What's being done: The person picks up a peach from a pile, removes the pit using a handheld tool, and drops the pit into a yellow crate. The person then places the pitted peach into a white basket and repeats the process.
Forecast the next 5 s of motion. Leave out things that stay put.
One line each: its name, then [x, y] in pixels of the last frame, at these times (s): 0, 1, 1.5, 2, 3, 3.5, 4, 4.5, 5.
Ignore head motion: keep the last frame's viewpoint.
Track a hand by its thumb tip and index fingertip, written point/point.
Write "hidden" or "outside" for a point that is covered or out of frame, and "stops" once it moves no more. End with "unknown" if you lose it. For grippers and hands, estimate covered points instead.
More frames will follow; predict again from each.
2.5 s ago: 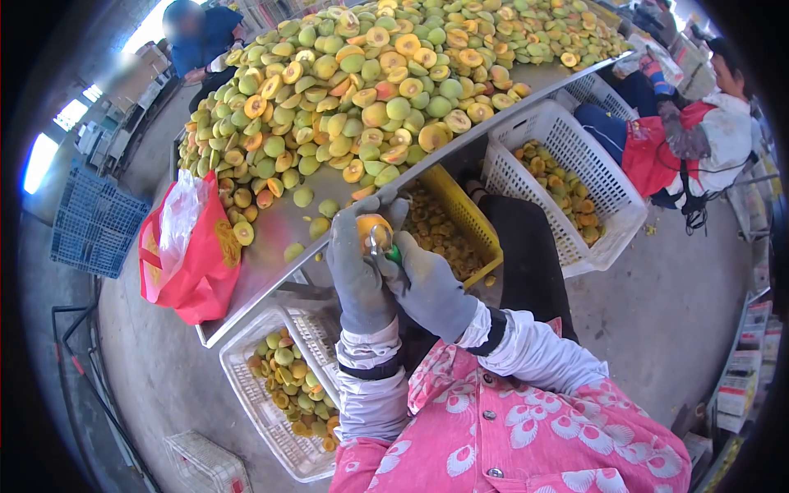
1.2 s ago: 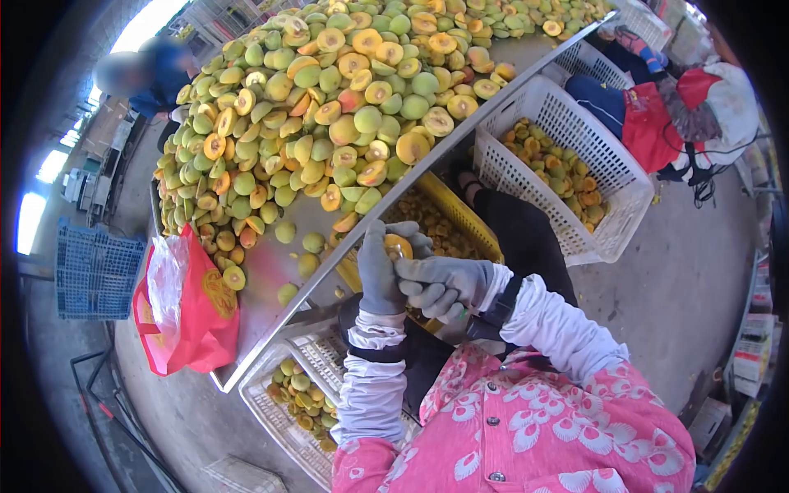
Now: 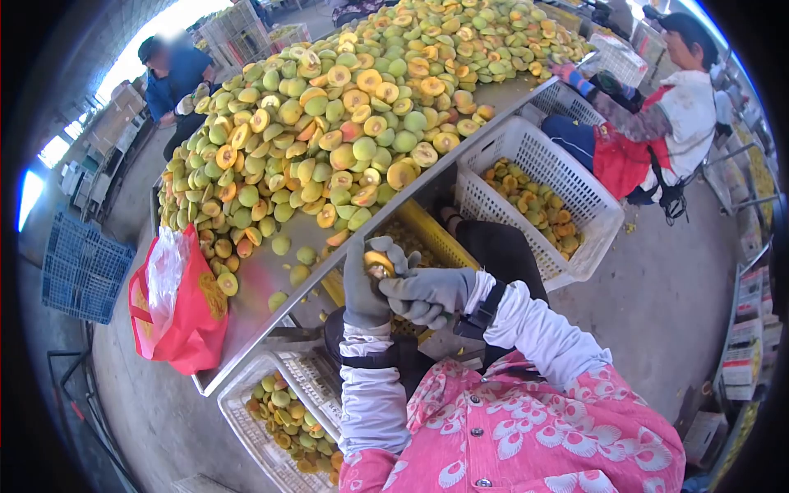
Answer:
green-handled pitting tool: [383, 276] [406, 287] [422, 280] [377, 264] [351, 302] [369, 304] [376, 277] [417, 277] [345, 278]
peach half: hidden hidden hidden [346, 247] [356, 287] [370, 287] [314, 314] hidden hidden
left hand: [358, 239]/[387, 243] [263, 329]/[247, 321] [299, 188]/[277, 174] [355, 249]/[350, 220] [322, 266]/[364, 262] [341, 272]/[375, 264] [306, 314]/[303, 305] [289, 218]/[276, 210] [312, 255]/[323, 239]
right hand: [385, 286]/[404, 311] [404, 291]/[412, 289] [414, 285]/[419, 286] [368, 275]/[376, 277] [357, 301]/[380, 352] [368, 300]/[392, 341] [378, 290]/[388, 314] [408, 281]/[417, 283] [336, 286]/[347, 287]

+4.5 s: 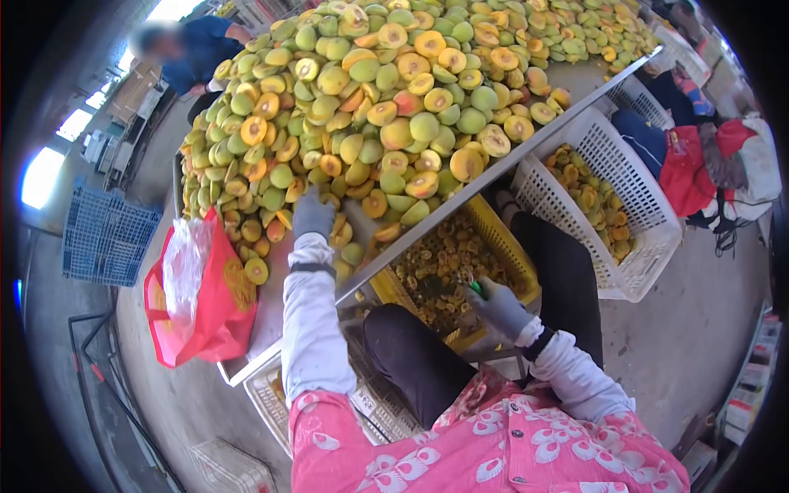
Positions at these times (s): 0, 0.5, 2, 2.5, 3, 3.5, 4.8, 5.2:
green-handled pitting tool: [475, 287] [402, 308] [423, 328] [432, 336] [429, 355] [425, 354] [450, 282] [421, 329]
peach half: hidden [380, 290] [401, 319] [410, 327] [420, 358] [414, 323] hidden hidden
peach half: hidden hidden hidden hidden hidden hidden [339, 222] [395, 314]
left hand: [329, 203]/[313, 192] [365, 284]/[377, 257] [392, 304]/[394, 283] [371, 318]/[410, 289] [379, 347]/[423, 319] [389, 309]/[429, 298] [345, 217]/[335, 213] [351, 301]/[393, 277]
right hand: [465, 292]/[473, 292] [392, 321]/[403, 314] [416, 346]/[425, 318] [420, 349]/[431, 330] [418, 364]/[428, 369] [432, 350]/[447, 387] [447, 291]/[454, 290] [413, 340]/[425, 327]

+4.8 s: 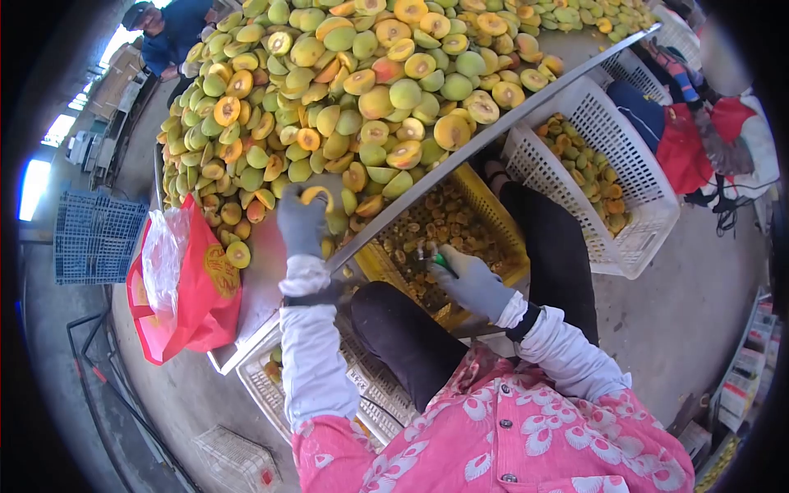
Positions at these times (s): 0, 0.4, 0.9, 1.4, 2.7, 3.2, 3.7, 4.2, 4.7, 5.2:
green-handled pitting tool: [436, 258] [404, 312] [405, 343] [409, 326] [427, 312] [438, 274] [448, 271] [431, 262] [417, 322] [411, 355]
peach half: [317, 198] [374, 298] [380, 336] [392, 319] [434, 261] [416, 275] hidden hidden hidden hidden
peach half: hidden hidden hidden hidden hidden hidden hidden [328, 210] [388, 314] [394, 345]
left hand: [323, 193]/[313, 189] [324, 286]/[370, 257] [303, 328]/[379, 293] [346, 310]/[395, 278] [417, 232]/[451, 246] [389, 253]/[410, 254] [294, 312]/[282, 308] [312, 208]/[330, 195] [348, 311]/[394, 281] [354, 345]/[395, 308]
right hand: [433, 267]/[442, 266] [394, 325]/[408, 310] [395, 360]/[407, 358] [398, 339]/[398, 323] [437, 320]/[449, 342] [436, 288]/[447, 278] [447, 276]/[456, 268] [425, 272]/[429, 271] [403, 338]/[421, 326] [398, 365]/[416, 362]

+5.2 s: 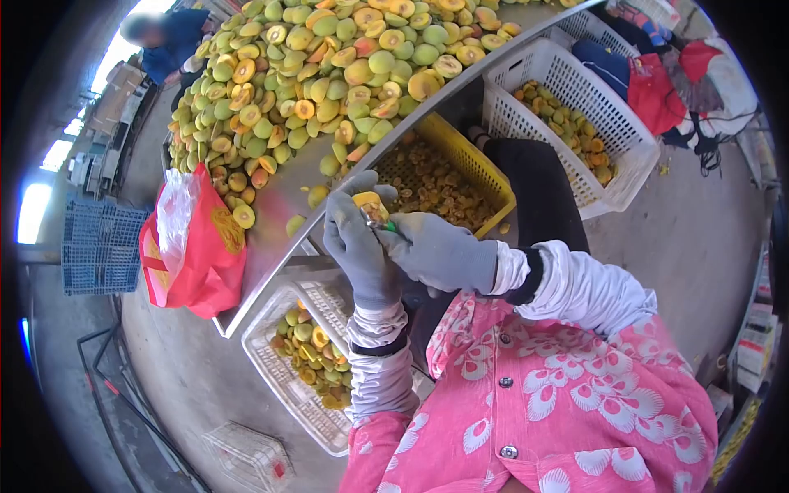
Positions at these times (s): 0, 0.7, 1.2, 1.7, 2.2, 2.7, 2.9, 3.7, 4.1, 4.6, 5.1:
green-handled pitting tool: [387, 226] [441, 194] [414, 206] [402, 213] [439, 210] [457, 197] [453, 205] [452, 222] [430, 193] [421, 184] [419, 202]
peach half: [369, 207] [386, 195] [371, 214] [396, 221] [280, 301] hidden hidden hidden hidden hidden hidden
peach half: hidden hidden hidden hidden hidden hidden hidden hidden [314, 123] [391, 165] [405, 177]
left hand: [332, 197]/[369, 179] [372, 184]/[389, 177] [367, 208]/[367, 192] [373, 206]/[380, 202] [285, 283]/[281, 286] [297, 113]/[290, 107] [288, 127]/[279, 126] [308, 115]/[293, 119] [305, 126]/[315, 115] [345, 158]/[385, 129] [371, 162]/[398, 139]
right hand: [374, 229]/[394, 240] [420, 195]/[428, 213] [401, 216]/[410, 218] [414, 224]/[418, 214] [430, 216]/[440, 211] [449, 203]/[453, 209] [446, 209]/[450, 213] [445, 229]/[453, 233] [427, 205]/[427, 201] [409, 195]/[425, 196] [411, 206]/[424, 211]

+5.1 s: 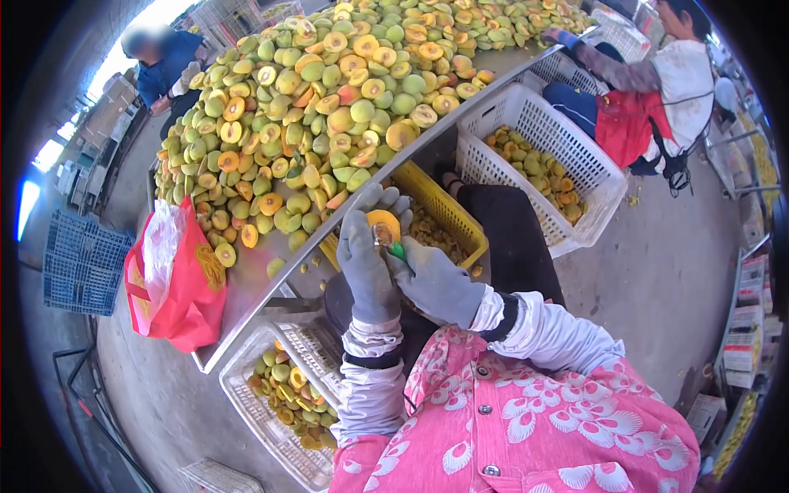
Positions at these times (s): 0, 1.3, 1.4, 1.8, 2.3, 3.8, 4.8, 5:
green-handled pitting tool: [394, 249] [401, 256] [398, 258] [420, 254] [429, 250] [367, 269] [375, 255] [376, 264]
peach half: [382, 227] [376, 264] [380, 267] [268, 350] hidden hidden hidden hidden
peach half: [271, 203] [271, 203] [271, 203] [271, 203] [289, 194] [357, 247] [377, 245] [365, 243]
left hand: [352, 213]/[376, 190] [358, 253]/[362, 244] [360, 254]/[366, 246] [275, 330]/[270, 330] [285, 200]/[276, 196] [334, 218]/[362, 220] [352, 220]/[392, 226] [339, 227]/[377, 223]
right hand: [387, 253]/[399, 258] [399, 268]/[408, 255] [399, 273]/[405, 258] [418, 260]/[426, 253] [424, 257]/[429, 255] [359, 273]/[370, 308] [379, 259]/[403, 288] [375, 270]/[395, 292]

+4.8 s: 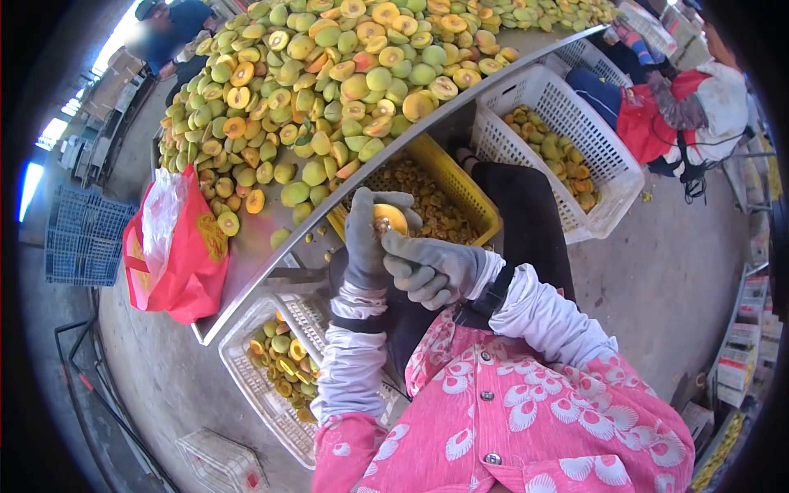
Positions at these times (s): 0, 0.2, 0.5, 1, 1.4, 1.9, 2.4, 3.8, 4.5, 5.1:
green-handled pitting tool: [387, 232] [388, 241] [413, 213] [421, 215] [438, 217] [369, 234] [373, 250] [414, 224] [382, 227] [380, 222]
peach half: [390, 221] [376, 217] [370, 218] [262, 315] hidden hidden hidden hidden hidden hidden
peach half: [255, 201] [255, 201] [255, 201] [255, 201] [257, 197] [331, 210] [353, 235] hidden hidden hidden
peach half: hidden hidden hidden hidden hidden hidden hidden [298, 184] [345, 202] [360, 209]
left hand: [365, 193]/[407, 201] [350, 199]/[389, 197] [339, 201]/[365, 199] [271, 299]/[258, 298] [258, 200]/[246, 195] [306, 200]/[326, 187] [313, 226]/[347, 194] [297, 177]/[286, 177] [326, 193]/[352, 180] [346, 200]/[358, 185]
right hand: [392, 236]/[415, 269] [386, 248]/[406, 272] [409, 226]/[420, 221] [414, 224]/[422, 227] [430, 220]/[438, 223] [358, 245]/[370, 250] [360, 259]/[368, 250] [406, 220]/[410, 243] [369, 233]/[380, 245] [368, 233]/[380, 230]

